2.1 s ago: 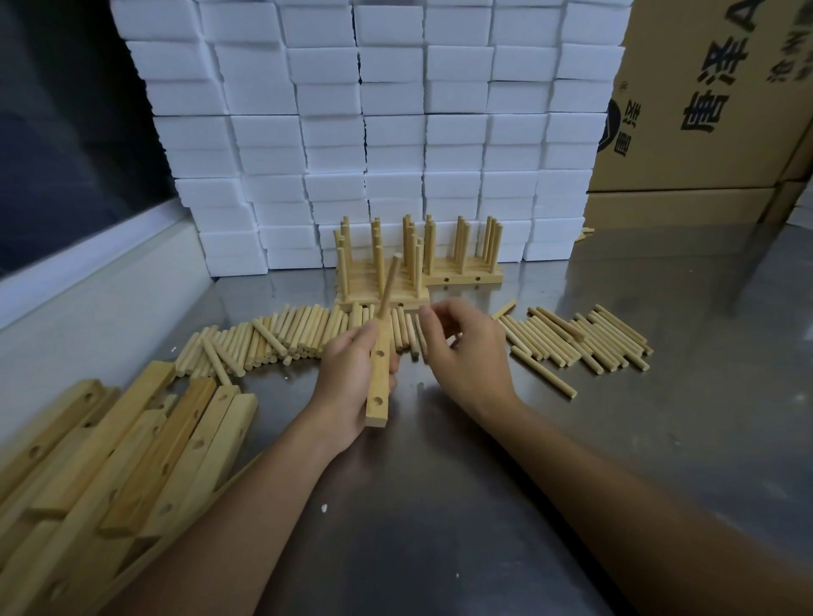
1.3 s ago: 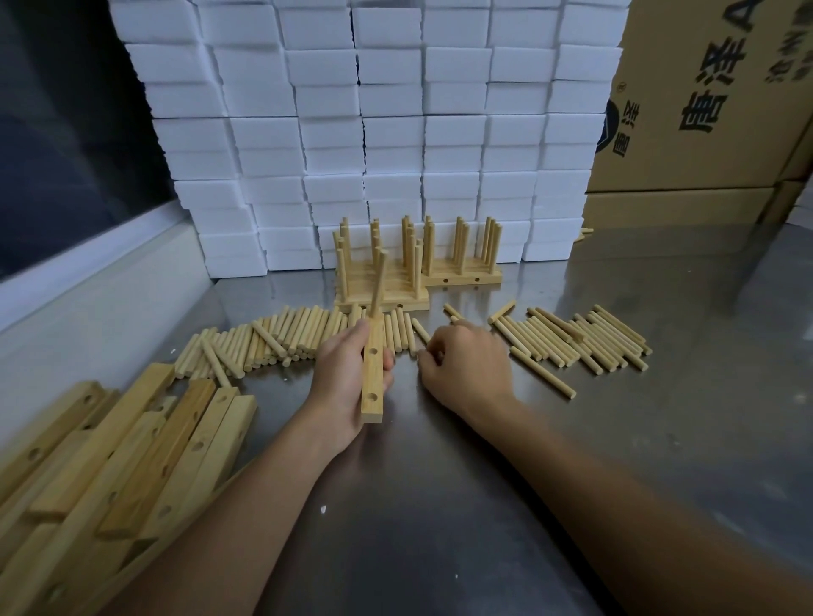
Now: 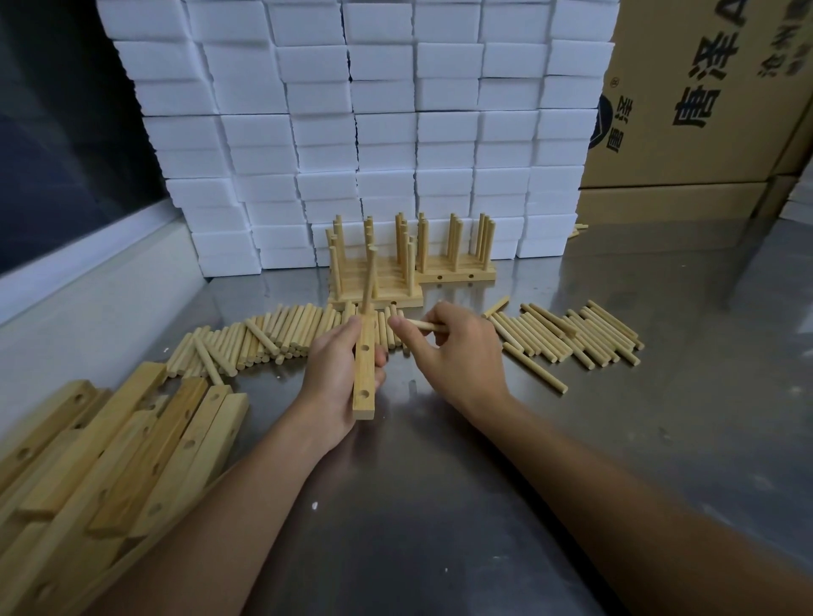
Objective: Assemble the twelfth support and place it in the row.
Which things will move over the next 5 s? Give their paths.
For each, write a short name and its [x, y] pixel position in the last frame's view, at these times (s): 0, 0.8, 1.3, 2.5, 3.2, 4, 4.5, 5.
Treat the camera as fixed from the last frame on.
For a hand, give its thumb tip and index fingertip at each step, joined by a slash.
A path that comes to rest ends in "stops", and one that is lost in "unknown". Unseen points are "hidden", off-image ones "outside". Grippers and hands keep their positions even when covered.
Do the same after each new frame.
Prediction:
wooden dowel: [370, 279] [362, 277] [366, 278] [376, 275] [378, 275] [353, 269] stops
wooden dowel: [424, 325] [414, 313] [393, 311] [370, 314] [369, 318] [354, 307] stops
wooden dowel: hidden hidden hidden [466, 333] [466, 333] [459, 324] [454, 339] [444, 325]
left hand: [355, 314]/[383, 324] [354, 313]/[378, 327] [356, 314]/[380, 326] [366, 324]/[387, 334] [362, 340]/[383, 340] [353, 322]/[376, 327] stops
right hand: [391, 317]/[422, 338] [404, 302]/[392, 320] [379, 308]/[378, 326] [364, 319]/[378, 344] [356, 326]/[372, 342] [434, 331]/[440, 319] [456, 343]/[450, 325] [423, 308]/[426, 324]

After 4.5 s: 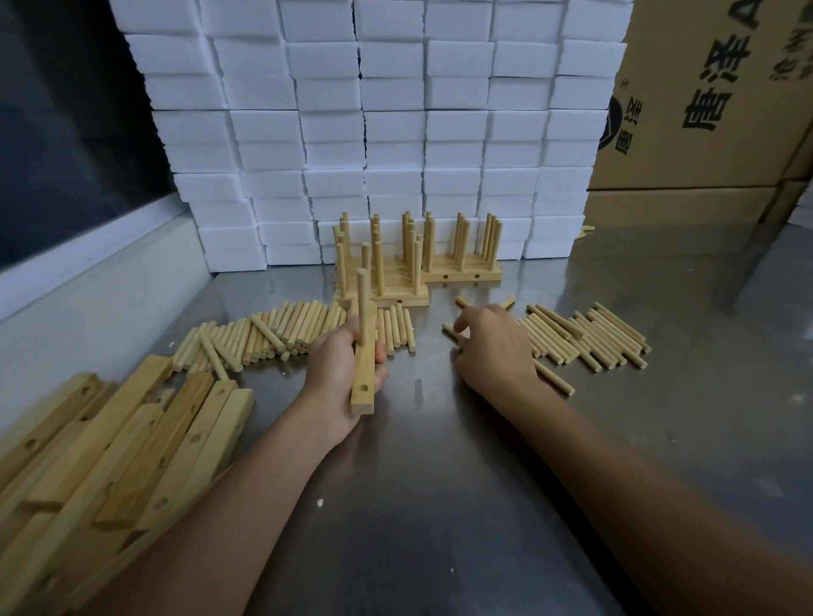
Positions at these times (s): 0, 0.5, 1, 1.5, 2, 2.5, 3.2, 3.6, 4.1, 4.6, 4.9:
wooden dowel: [365, 305] [364, 304] [363, 304] [360, 304] [358, 304] [357, 302] [358, 303] [358, 293] [355, 298] [357, 297] [349, 297]
wooden dowel: [460, 339] [451, 324] [444, 320] [460, 298] [459, 299] [460, 305] [382, 344] [359, 342] [350, 351] [347, 351] [344, 352]
left hand: [359, 320]/[384, 325] [360, 317]/[385, 325] [359, 319]/[384, 324] [357, 318]/[384, 325] [359, 317]/[382, 325] [358, 317]/[381, 325] [363, 319]/[391, 328] [362, 313]/[384, 321] [363, 323]/[368, 334] [356, 335]/[370, 338] [356, 330]/[375, 336]
right hand: [461, 343]/[455, 325] [429, 307]/[432, 323] [430, 312]/[425, 327] [442, 329]/[449, 270] [433, 329]/[458, 268] [454, 294]/[446, 309] [372, 328]/[374, 348] [348, 342]/[351, 340] [330, 360]/[362, 356] [333, 354]/[345, 354] [328, 358]/[352, 357]

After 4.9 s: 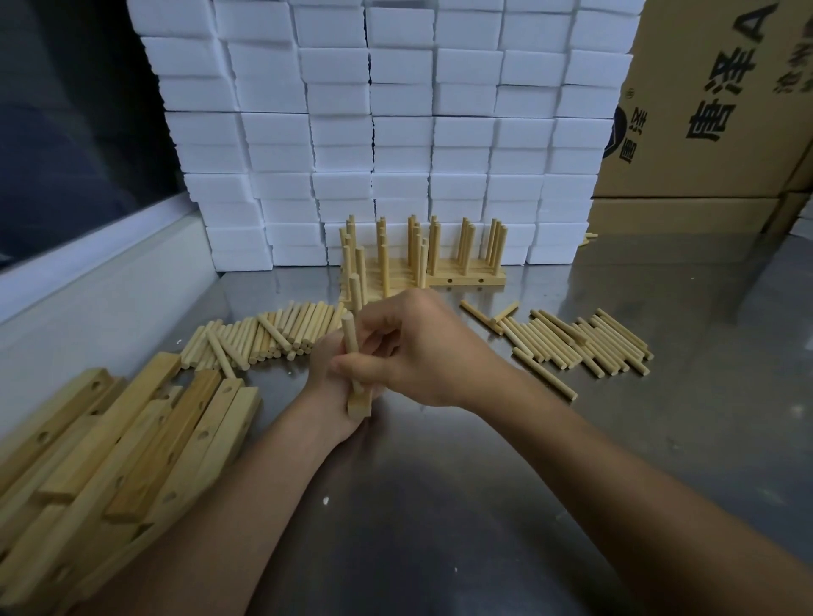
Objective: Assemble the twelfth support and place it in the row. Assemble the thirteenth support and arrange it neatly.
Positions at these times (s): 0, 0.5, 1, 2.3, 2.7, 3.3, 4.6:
wooden bar with three holes: [361, 367] [362, 363] [386, 335] [476, 287] [457, 285] [459, 284] [467, 284]
wooden dowel: [361, 271] [336, 277] [342, 283] [446, 255] [436, 254] stops
wooden dowel: [357, 298] [347, 297] [388, 286] [480, 255] [458, 256] [464, 254] [469, 253]
wooden dowel: [353, 352] [361, 342] [438, 299] [515, 257] [498, 254] stops
wooden bar with three holes: hidden hidden hidden [214, 485] hidden hidden [239, 475]
wooden support with three pegs: [465, 271] [465, 271] [465, 271] [465, 271] [369, 274] stops
left hand: [363, 331]/[382, 337] [343, 330]/[372, 322] [356, 319]/[366, 317] [379, 324]/[381, 323] [380, 324]/[382, 322] [380, 326]/[383, 323] [290, 440]/[293, 406]
right hand: [337, 358]/[360, 357] [345, 337]/[371, 349] [419, 287]/[428, 299] [521, 289]/[516, 292] [498, 288]/[497, 284] [502, 292]/[500, 292] [460, 323]/[457, 324]

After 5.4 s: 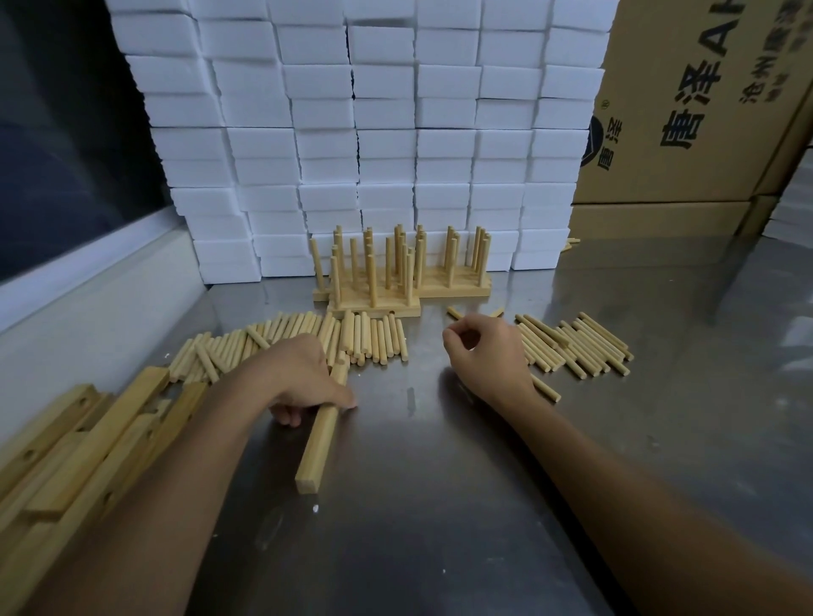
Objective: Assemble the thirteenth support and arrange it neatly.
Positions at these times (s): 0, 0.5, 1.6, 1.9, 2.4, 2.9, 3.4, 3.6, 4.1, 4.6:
wooden bar with three holes: [323, 425] [344, 337] [334, 324] [344, 324] [345, 348] [347, 349] [348, 350] [348, 350] [348, 351] [365, 351]
wooden dowel: [540, 385] [540, 385] [540, 385] [540, 385] [540, 385] hidden hidden hidden hidden [457, 321]
left hand: [351, 400]/[321, 391] [364, 316]/[367, 304] [344, 321]/[344, 321] [348, 314]/[359, 318] [347, 334]/[364, 325] [352, 336]/[367, 328] [356, 331]/[366, 330] [356, 332]/[366, 330] [356, 334]/[367, 331] [372, 324]/[382, 330]
right hand: [447, 331]/[443, 332] [448, 329]/[444, 331] [447, 332]/[443, 332] [446, 330]/[442, 330] [457, 334]/[460, 322] [495, 353]/[500, 363] [483, 337]/[483, 333] [494, 351]/[494, 349] [463, 346]/[474, 348] [445, 312]/[450, 315]

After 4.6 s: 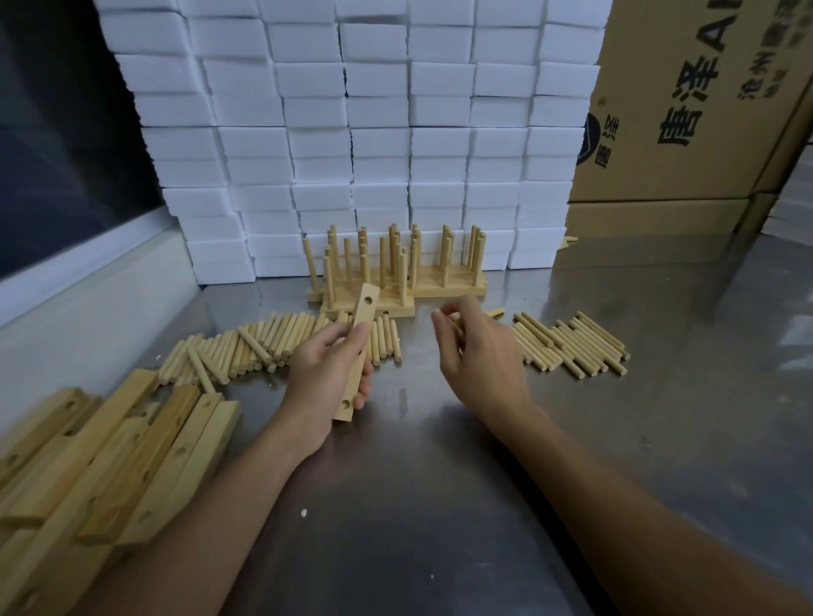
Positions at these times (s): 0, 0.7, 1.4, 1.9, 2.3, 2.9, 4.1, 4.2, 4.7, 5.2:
wooden bar with three holes: [356, 352] [370, 350] [368, 354] [369, 355] [368, 358] [371, 357] [331, 361] stops
wooden dowel: [451, 321] [411, 326] [409, 330] [408, 334] [404, 342] [413, 330] [351, 286] stops
wooden dowel: [458, 321] [458, 321] [458, 321] [458, 321] [458, 321] [458, 321] [463, 327] [468, 328] [456, 334] [454, 299]
left hand: [364, 325]/[373, 331] [388, 342]/[381, 363] [380, 350]/[366, 366] [380, 352]/[366, 365] [379, 356]/[367, 367] [392, 347]/[406, 341] [332, 330]/[346, 336] stops
right hand: [436, 313]/[442, 316] [415, 331]/[415, 328] [410, 336]/[412, 334] [405, 335]/[403, 340] [409, 331]/[398, 360] [410, 326]/[402, 335] [472, 335]/[477, 350] [471, 336]/[478, 349] [473, 346]/[471, 341] [469, 303]/[468, 299]

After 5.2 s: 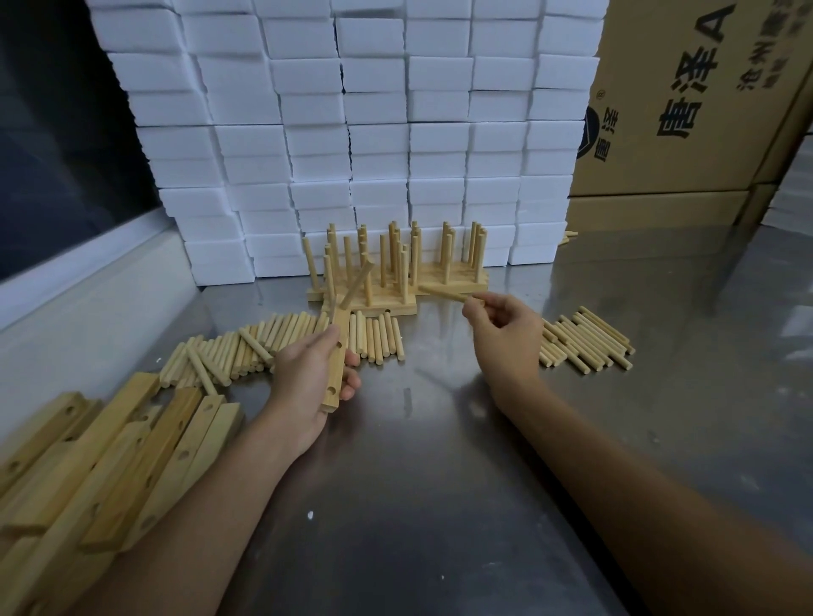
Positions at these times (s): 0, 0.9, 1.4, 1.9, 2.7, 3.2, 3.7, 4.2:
wooden bar with three holes: [335, 361] [330, 346] [345, 347] [348, 349] [358, 350] [364, 351] stops
wooden dowel: [356, 286] [329, 268] [355, 273] [362, 277] [383, 280] [401, 290] [409, 299] [402, 296]
wooden dowel: [457, 296] [470, 301] [477, 304] [464, 312] [403, 324] [400, 317] [396, 326] [397, 331]
left hand: [336, 330]/[349, 338] [326, 330]/[347, 328] [344, 335]/[360, 334] [351, 348]/[365, 333] [365, 349]/[378, 338] [370, 352]/[385, 337] [374, 355]/[391, 345] [371, 356]/[392, 342]
right hand: [472, 300]/[471, 296] [506, 300]/[486, 300] [473, 310]/[473, 300] [445, 301]/[435, 313] [392, 320]/[385, 331] [388, 314]/[385, 327] [383, 326]/[380, 335] [380, 331]/[375, 334]

